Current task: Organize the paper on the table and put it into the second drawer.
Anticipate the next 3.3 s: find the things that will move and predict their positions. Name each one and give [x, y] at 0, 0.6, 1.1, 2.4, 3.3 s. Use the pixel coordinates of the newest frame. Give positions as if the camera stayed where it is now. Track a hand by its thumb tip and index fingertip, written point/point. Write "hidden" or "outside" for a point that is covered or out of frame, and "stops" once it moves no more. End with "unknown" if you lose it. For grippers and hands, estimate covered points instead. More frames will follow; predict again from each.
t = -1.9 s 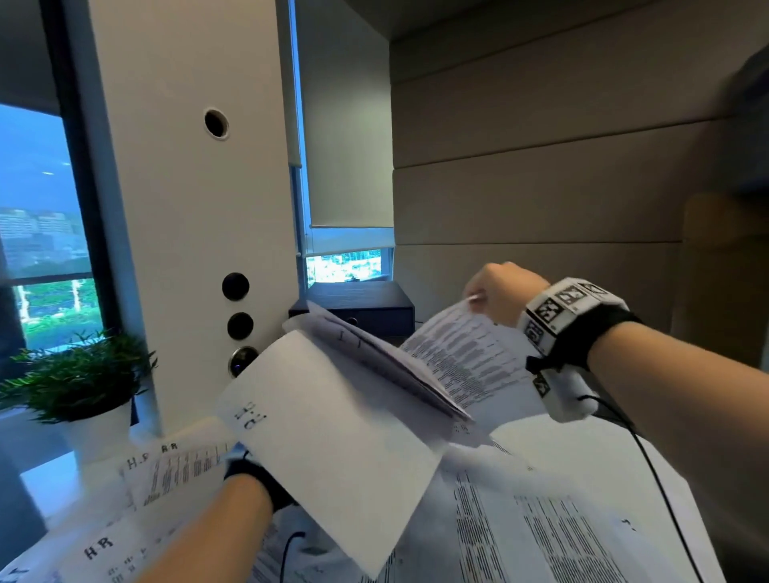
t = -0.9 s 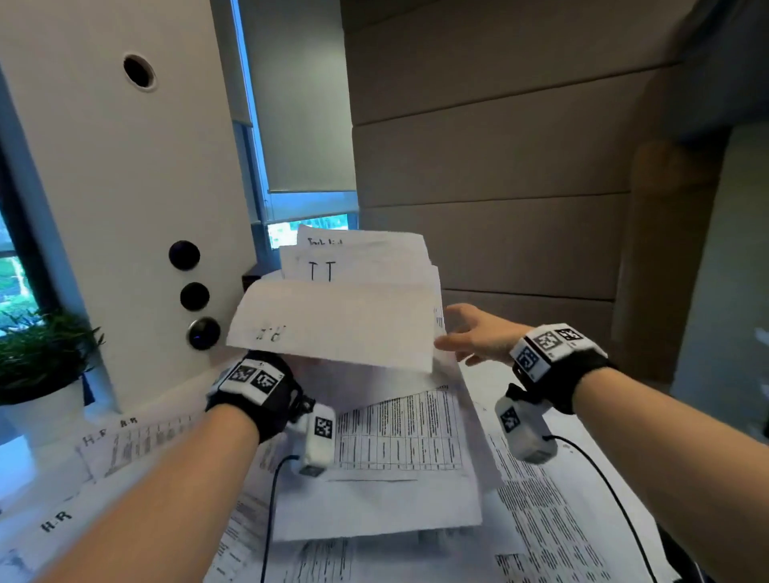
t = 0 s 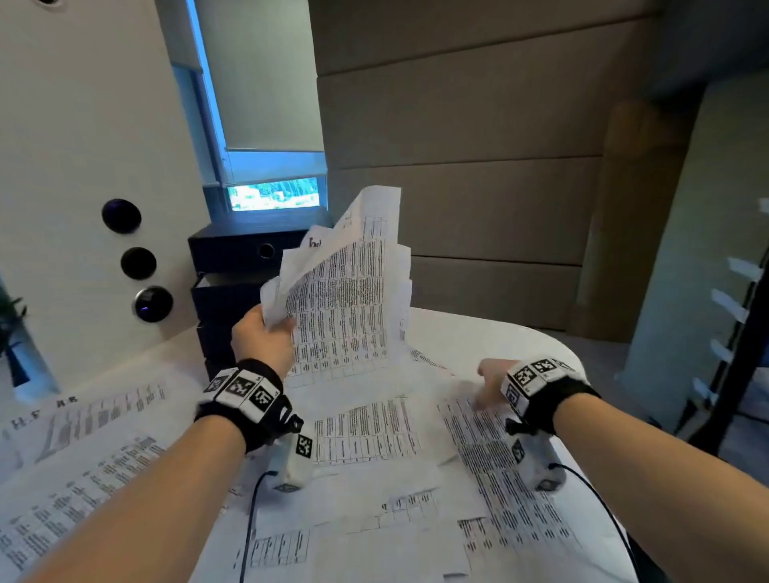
thick stack of mixed printed papers: [342, 325] [342, 349] [310, 347] [280, 354] [303, 368]
small bunch of printed sheets: [505, 475] [502, 464] [509, 386] [232, 123] hidden
printed sheet marked I.T: hidden hidden hidden [408, 177] [409, 359]
left hand: [291, 315]/[285, 306] [256, 323]/[267, 331] [219, 329]/[217, 334] [162, 312]/[197, 315] [202, 325]/[225, 329]
right hand: [466, 408]/[484, 380] [493, 405]/[514, 388] [488, 293]/[482, 295] [378, 172]/[382, 158] [391, 320]/[396, 305]

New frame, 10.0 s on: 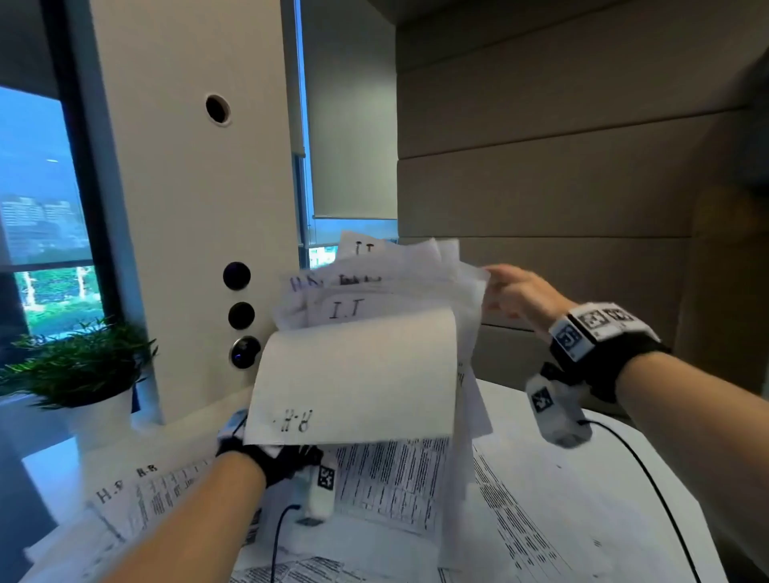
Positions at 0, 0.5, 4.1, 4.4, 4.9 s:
thick stack of mixed printed papers: hidden [392, 359] [380, 360] [367, 363] [402, 338]
right hand: [490, 296]/[472, 274] [446, 337]/[446, 339] [484, 394]/[471, 395] [453, 323]/[446, 305] [469, 303]/[463, 293]

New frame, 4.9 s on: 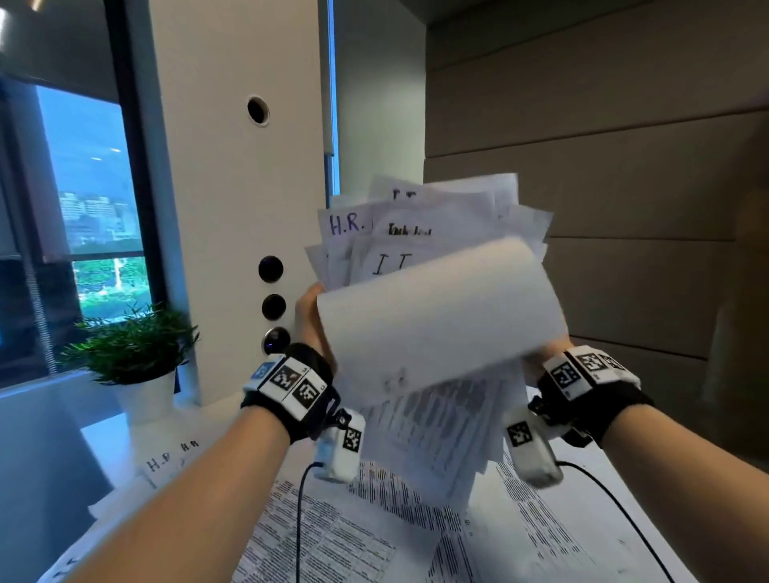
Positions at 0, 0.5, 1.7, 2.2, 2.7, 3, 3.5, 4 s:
thick stack of mixed printed papers: [433, 331] [428, 330] [421, 328] [427, 379] [430, 376] [435, 378] [365, 327] [435, 390]
left hand: [329, 287]/[337, 291] [346, 278]/[365, 283] [384, 342]/[362, 300] [401, 388]/[357, 353] [384, 360]/[380, 351] [400, 362]/[378, 348] [317, 343]/[288, 368] [351, 369]/[332, 345]
right hand: [498, 299]/[493, 289] [484, 296]/[482, 285] [462, 353]/[462, 335] [457, 386]/[482, 353] [471, 392]/[474, 349] [471, 385]/[487, 339] [462, 395]/[481, 373] [507, 366]/[515, 353]

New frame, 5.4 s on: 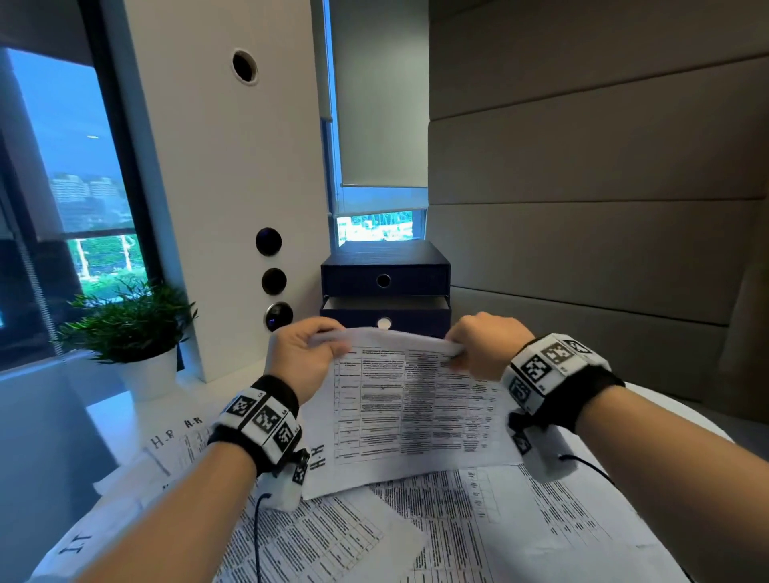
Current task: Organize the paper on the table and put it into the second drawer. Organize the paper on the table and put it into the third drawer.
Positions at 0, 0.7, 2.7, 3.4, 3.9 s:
thick stack of mixed printed papers: [406, 406] [438, 278] [389, 304] hidden hidden
left hand: [347, 343]/[350, 327] [371, 254]/[367, 257] [354, 272]/[343, 288] [356, 314]/[337, 252] [356, 306]/[342, 267]
right hand: [449, 362]/[447, 353] [489, 304]/[498, 313] [438, 294]/[442, 296] [429, 320]/[429, 252] [427, 308]/[427, 262]

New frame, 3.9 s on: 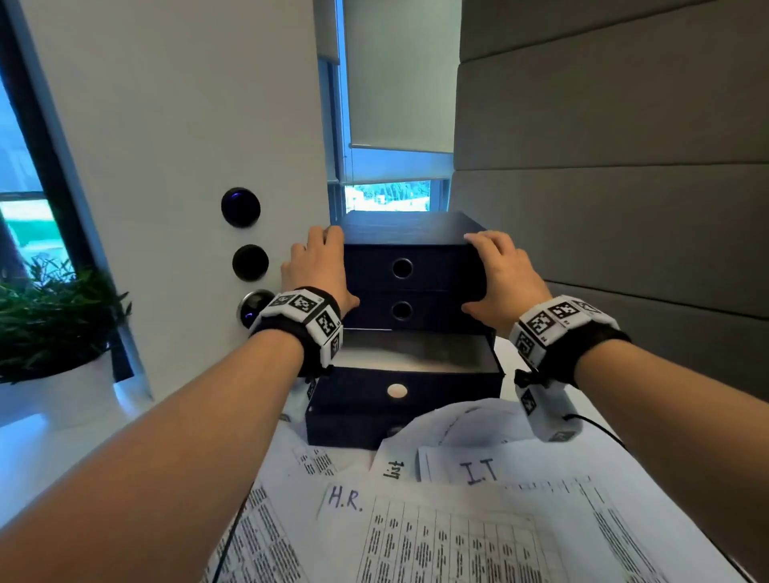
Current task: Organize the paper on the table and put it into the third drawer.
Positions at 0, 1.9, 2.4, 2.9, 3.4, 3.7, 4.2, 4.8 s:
bunch of sheets marked H.R: [255, 541] hidden outside outside [175, 531] [192, 534] [194, 468] [212, 489]
signed table sheet marked H.R.: [445, 541] [445, 541] [415, 535] [401, 546] [423, 551] [430, 568] [405, 559] [437, 548]
right hand: [465, 309]/[467, 239] outside/[390, 550] outside/[451, 531] outside/[447, 529] [405, 582]/[439, 453] [462, 534]/[474, 542] [440, 534]/[445, 511] [452, 528]/[462, 522]

